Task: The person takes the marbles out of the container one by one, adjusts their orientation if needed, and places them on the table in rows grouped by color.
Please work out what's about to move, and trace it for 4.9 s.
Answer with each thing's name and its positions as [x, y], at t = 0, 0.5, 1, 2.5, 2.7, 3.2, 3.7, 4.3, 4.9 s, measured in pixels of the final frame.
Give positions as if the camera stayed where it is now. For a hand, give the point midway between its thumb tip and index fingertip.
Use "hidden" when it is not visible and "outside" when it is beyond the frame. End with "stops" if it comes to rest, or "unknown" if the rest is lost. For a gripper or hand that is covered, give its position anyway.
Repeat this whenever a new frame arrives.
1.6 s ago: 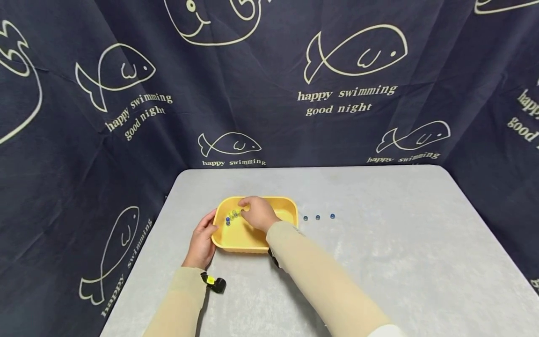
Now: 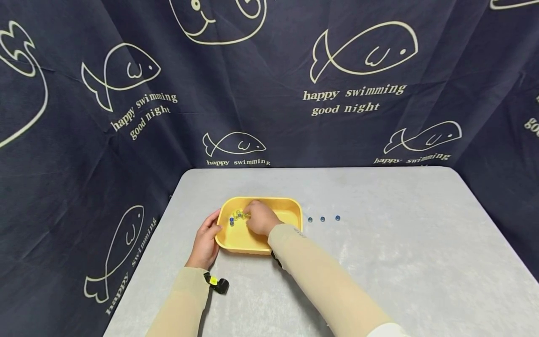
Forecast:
blue glass marble: hidden [250, 218] [249, 216] [301, 206] [316, 203] [350, 199] [358, 207] [358, 213] [357, 218]
right hand: [251, 218] [256, 220] [254, 219] [306, 206] [322, 202] [356, 198] [366, 207] [365, 214] [362, 218]

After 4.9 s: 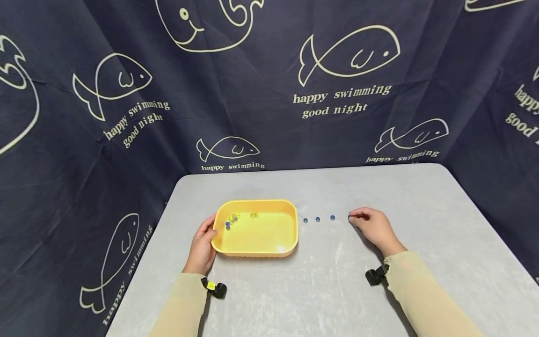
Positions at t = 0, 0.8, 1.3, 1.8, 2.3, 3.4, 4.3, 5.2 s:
right hand: [356, 217] [355, 216] [355, 216] [348, 208] [310, 205] [240, 214] [238, 222] [238, 223]

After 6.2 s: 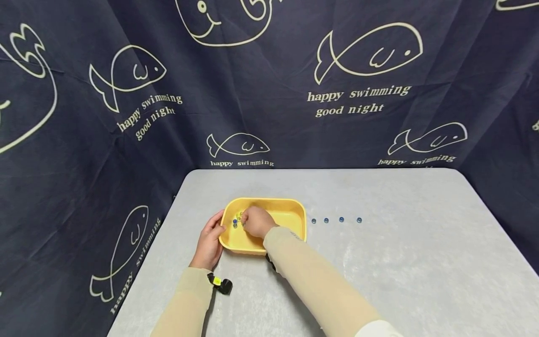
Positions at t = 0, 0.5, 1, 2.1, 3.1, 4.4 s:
blue glass marble: [243, 222] [242, 217] [265, 214] [352, 210] [375, 217] [376, 218]
right hand: [249, 227] [247, 219] [269, 217] [358, 209] [382, 217] [381, 219]

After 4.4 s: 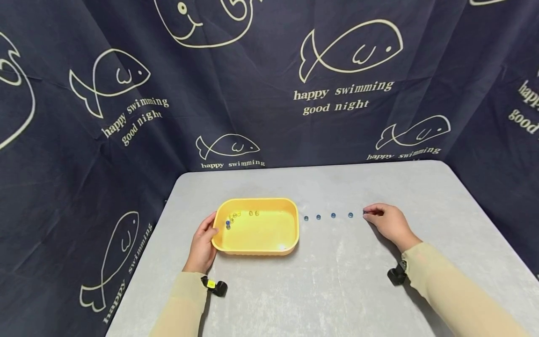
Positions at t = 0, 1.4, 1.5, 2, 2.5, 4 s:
right hand: [371, 214] [324, 209] [315, 209] [271, 210] [240, 211] [229, 231]

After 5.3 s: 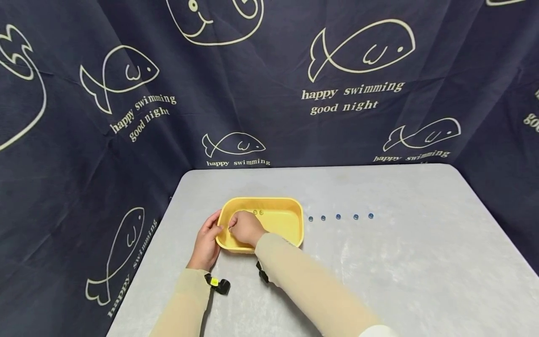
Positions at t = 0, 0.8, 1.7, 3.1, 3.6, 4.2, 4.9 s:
blue glass marble: [230, 227] [249, 226] [311, 220] [394, 211] [390, 212] [387, 213] [383, 215]
right hand: [236, 230] [252, 227] [317, 222] [401, 212] [396, 213] [393, 214] [388, 217]

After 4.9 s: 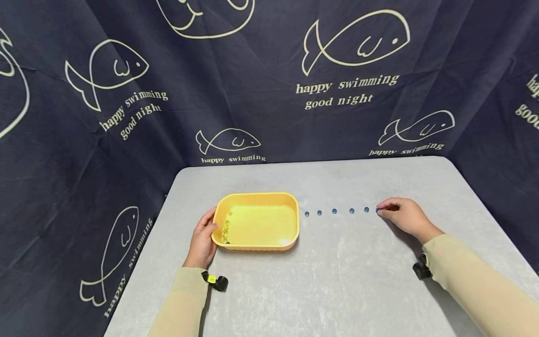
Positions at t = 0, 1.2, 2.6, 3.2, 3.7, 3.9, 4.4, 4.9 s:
right hand: [384, 211] [362, 201] [240, 232] [234, 242] [233, 244] [234, 243] [233, 245] [233, 236]

